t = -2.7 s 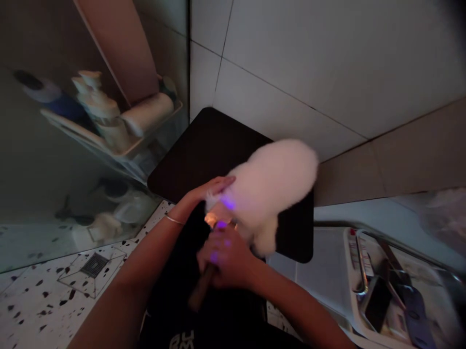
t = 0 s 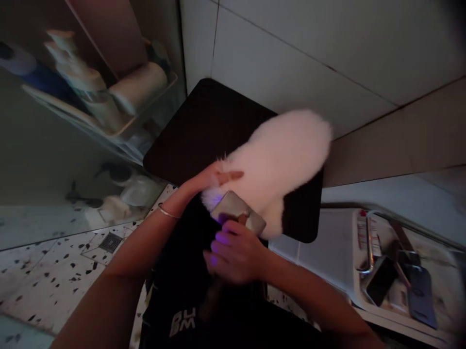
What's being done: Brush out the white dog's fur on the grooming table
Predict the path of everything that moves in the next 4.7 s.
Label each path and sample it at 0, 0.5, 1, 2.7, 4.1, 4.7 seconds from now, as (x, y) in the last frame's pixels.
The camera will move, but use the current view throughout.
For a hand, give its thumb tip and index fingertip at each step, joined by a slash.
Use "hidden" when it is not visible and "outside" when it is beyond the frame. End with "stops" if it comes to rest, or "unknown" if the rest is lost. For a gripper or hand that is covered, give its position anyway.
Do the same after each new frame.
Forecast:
slicker brush with wooden handle: (235, 216) (234, 201) (222, 222) (228, 206) (233, 201) (224, 219)
right hand: (209, 256)/(219, 262) (203, 254)/(205, 255) (202, 262)/(203, 258) (201, 253)/(202, 250) (204, 246)/(205, 240) (203, 261)/(202, 259)

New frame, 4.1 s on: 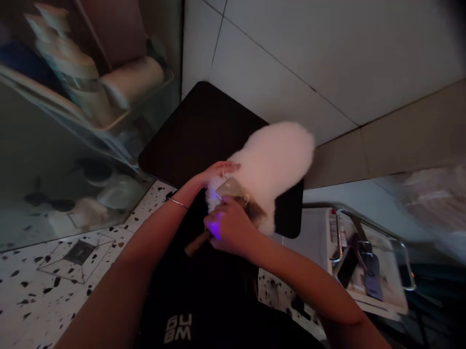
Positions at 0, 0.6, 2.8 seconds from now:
slicker brush with wooden handle: (236, 201) (229, 218) (229, 213)
left hand: (242, 167)/(239, 173) (241, 163)/(239, 170) (236, 167)/(229, 167)
right hand: (209, 245)/(209, 239) (211, 259)/(209, 258) (219, 257)/(220, 254)

